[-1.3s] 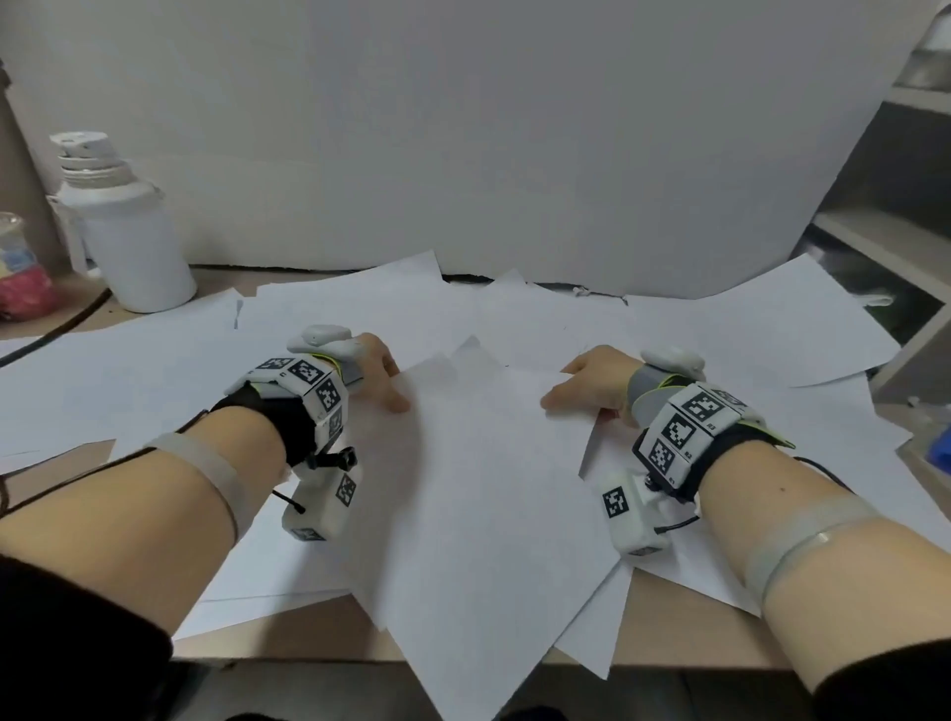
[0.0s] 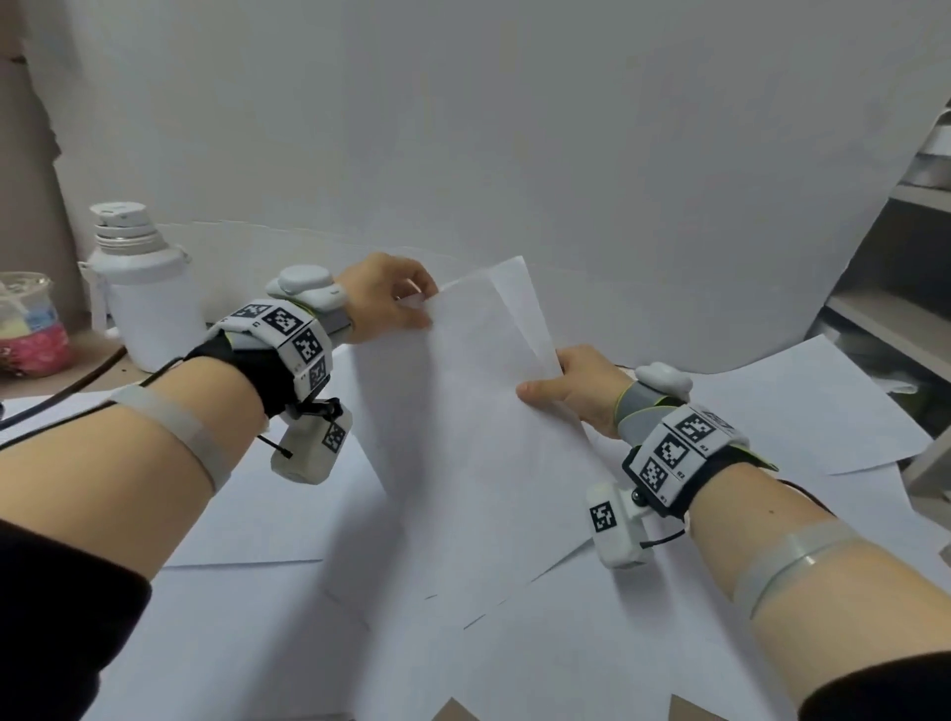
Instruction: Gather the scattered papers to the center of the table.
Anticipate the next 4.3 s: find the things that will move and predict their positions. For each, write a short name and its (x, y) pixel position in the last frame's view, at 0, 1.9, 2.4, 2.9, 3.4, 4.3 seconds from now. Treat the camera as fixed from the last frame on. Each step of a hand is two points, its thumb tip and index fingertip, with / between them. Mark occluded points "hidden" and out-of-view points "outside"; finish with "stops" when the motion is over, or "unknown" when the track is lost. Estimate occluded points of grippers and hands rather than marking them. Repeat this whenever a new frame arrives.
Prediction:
stack of white papers: (468, 416) hidden (428, 366) (429, 391) (425, 392) (433, 397)
white paper sheets: hidden (543, 621) (519, 488) (537, 449) (528, 436) (546, 318)
right hand: (512, 393)/(516, 384) (551, 562)/(588, 532) (555, 454)/(585, 442) (548, 426)/(571, 421) (535, 424)/(552, 428) (603, 337)/(586, 329)

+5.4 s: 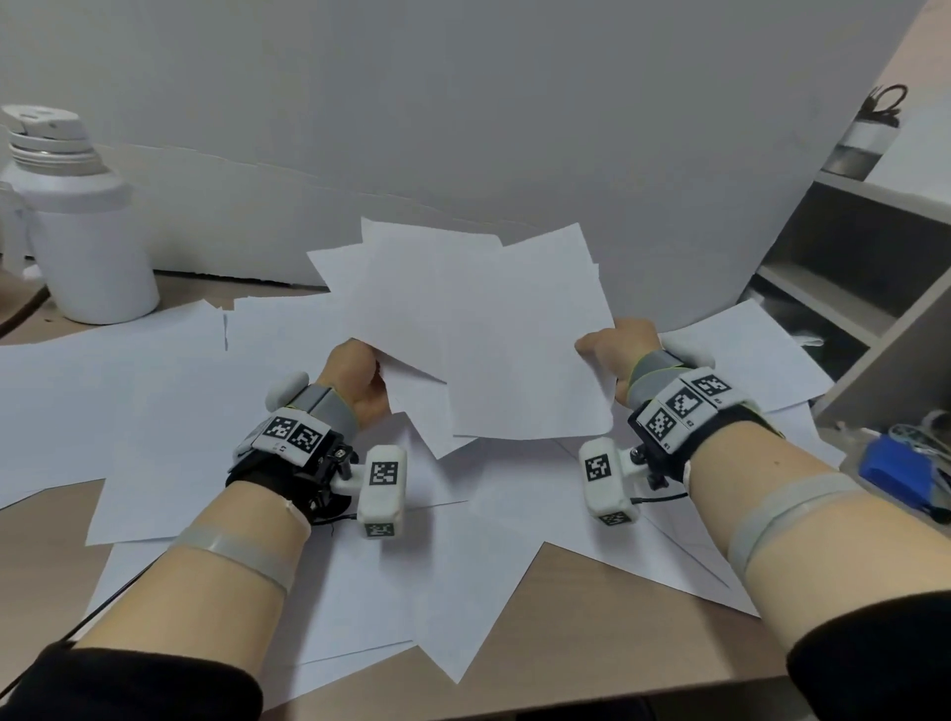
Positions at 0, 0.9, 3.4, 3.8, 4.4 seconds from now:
stack of white papers: (453, 330) (489, 377) (601, 427) (627, 408) (621, 413)
white paper sheets: hidden hidden (767, 485) (753, 471) (749, 464)
left hand: (382, 350)/(402, 336) (408, 371)/(412, 377) (549, 418)/(538, 409) (569, 406)/(564, 396) (568, 413)/(557, 397)
right hand: (585, 353)/(590, 343) (598, 372)/(600, 376) (752, 507)/(809, 503) (800, 480)/(808, 469) (792, 462)/(802, 451)

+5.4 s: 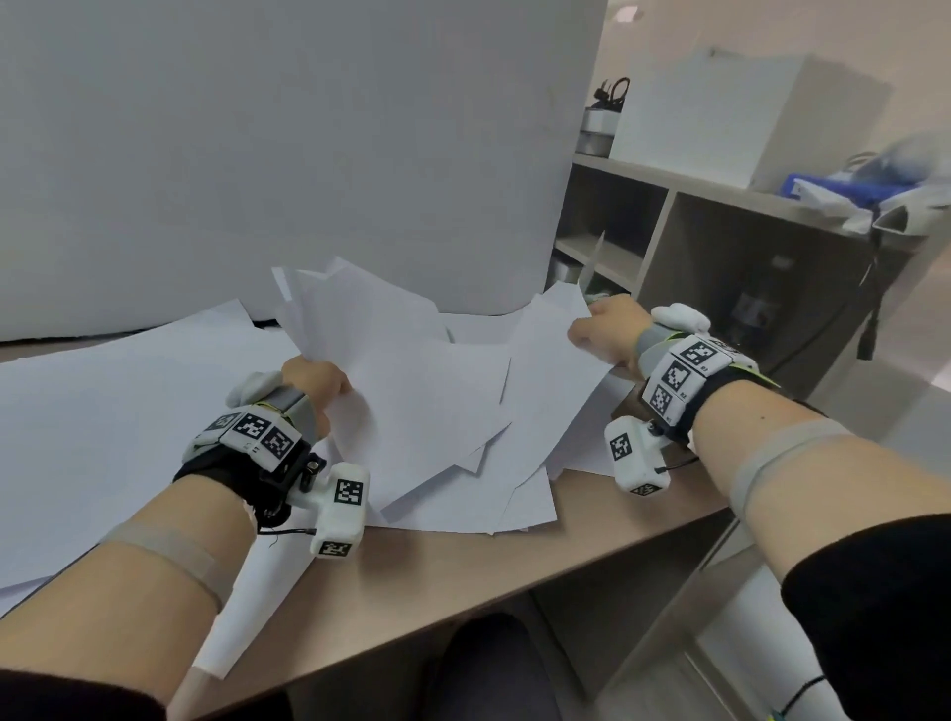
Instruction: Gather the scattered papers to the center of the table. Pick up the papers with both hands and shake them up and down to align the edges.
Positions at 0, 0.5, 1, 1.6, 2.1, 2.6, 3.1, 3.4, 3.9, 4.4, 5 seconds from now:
stack of white papers: (404, 384) (364, 413) (351, 403) (311, 375) (313, 386) (303, 411) (293, 400) (293, 425) (238, 307) (185, 216) (196, 254)
white paper sheets: (547, 379) (440, 252) (304, 218) hidden hidden hidden hidden hidden hidden hidden hidden
left hand: (341, 388)/(325, 376) (301, 408)/(289, 393) (297, 409)/(289, 406) (266, 397)/(258, 396) (273, 420)/(271, 415) (198, 449)/(203, 444) (202, 465)/(196, 449) (227, 447)/(203, 436) (165, 353)/(162, 321) (119, 267)/(114, 255) (114, 270)/(92, 246)
right hand: (579, 342)/(584, 337) (487, 190)/(492, 191) (408, 209)/(404, 202) (381, 372)/(390, 368) (373, 387)/(379, 397) (430, 404)/(445, 381) (400, 402)/(392, 405) (398, 431)/(395, 426) (320, 320)/(354, 323) (291, 257)/(306, 260) (281, 273)/(286, 268)

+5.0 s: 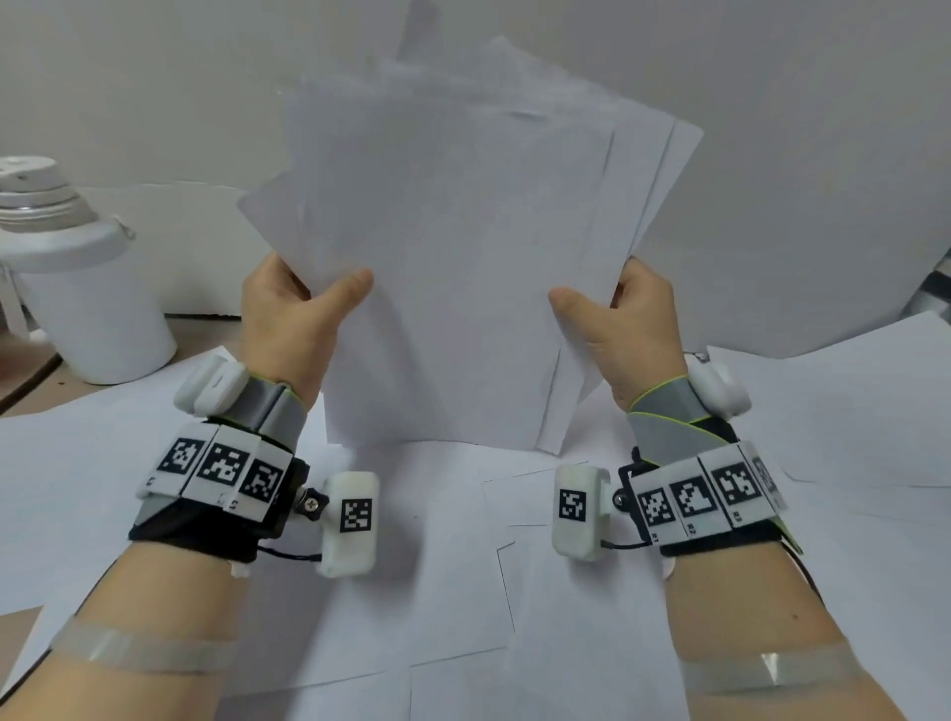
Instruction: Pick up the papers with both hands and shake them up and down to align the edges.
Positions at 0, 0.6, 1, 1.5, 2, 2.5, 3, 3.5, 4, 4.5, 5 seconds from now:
stack of white papers: (461, 260) (457, 262) (452, 236) (452, 267) (457, 272) (404, 221) (486, 270) (462, 330) (461, 333) (464, 337) (472, 331)
left hand: (369, 277)/(351, 244) (387, 266)/(340, 217) (368, 240)/(328, 186) (369, 252)/(336, 183) (376, 266)/(353, 201) (319, 252)/(296, 223) (333, 293)/(304, 245) (347, 288)/(322, 246) (344, 278)/(245, 163) (348, 292)/(317, 239) (370, 334)/(363, 297)
right hand: (557, 294)/(565, 287) (553, 289)/(571, 263) (566, 259)/(572, 268) (556, 275)/(555, 275) (548, 289)/(554, 270) (538, 309)/(564, 298) (604, 291)/(617, 272) (581, 306)/(609, 269) (588, 297)/(625, 203) (592, 339)/(590, 306) (581, 362)/(571, 339)

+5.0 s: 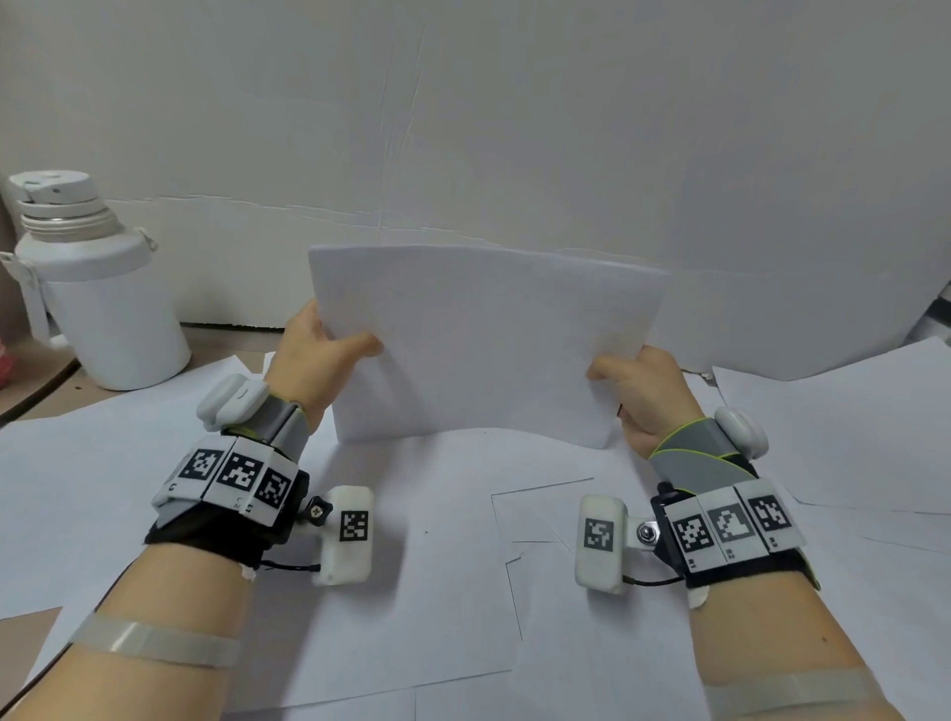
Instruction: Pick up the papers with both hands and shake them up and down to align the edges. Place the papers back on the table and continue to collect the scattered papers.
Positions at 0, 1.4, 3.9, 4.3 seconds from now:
stack of white papers: (483, 345) (529, 291) (624, 385) (634, 411)
white paper sheet: (847, 428) (847, 428) outside outside
left hand: (384, 346)/(377, 309) (486, 369)/(487, 338) (592, 444)/(592, 418) (587, 460)/(594, 429)
right hand: (589, 378)/(580, 356) (618, 370)/(612, 370) (869, 463)/(897, 468) (922, 365)/(936, 375)

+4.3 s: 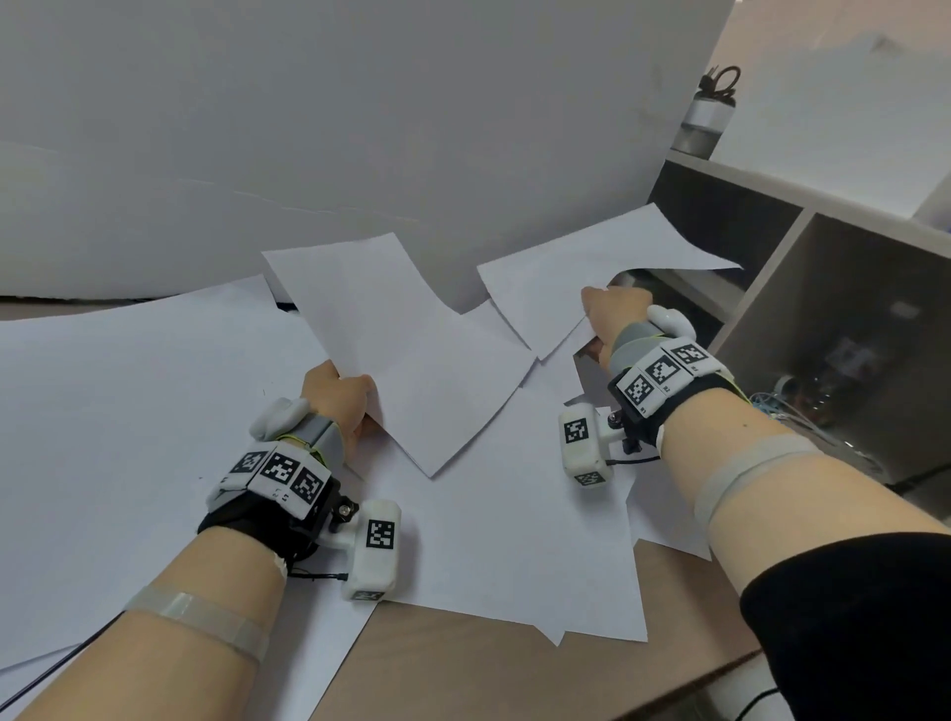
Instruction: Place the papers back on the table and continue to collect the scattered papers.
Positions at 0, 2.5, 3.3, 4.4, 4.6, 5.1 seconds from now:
stack of white papers: (404, 349) (409, 420) (426, 391) (476, 393) (477, 396) (475, 408)
white paper sheet: (587, 271) (484, 381) hidden hidden hidden hidden
white paper sheets: hidden hidden hidden (637, 419) (630, 388) (581, 249)
left hand: (367, 395)/(373, 369) (320, 408)/(326, 405) (359, 410)/(351, 397) (416, 410)/(403, 390) (423, 408)/(405, 393) (414, 430)/(407, 410)
right hand: (582, 295)/(587, 300) (543, 414)/(525, 401) unknown

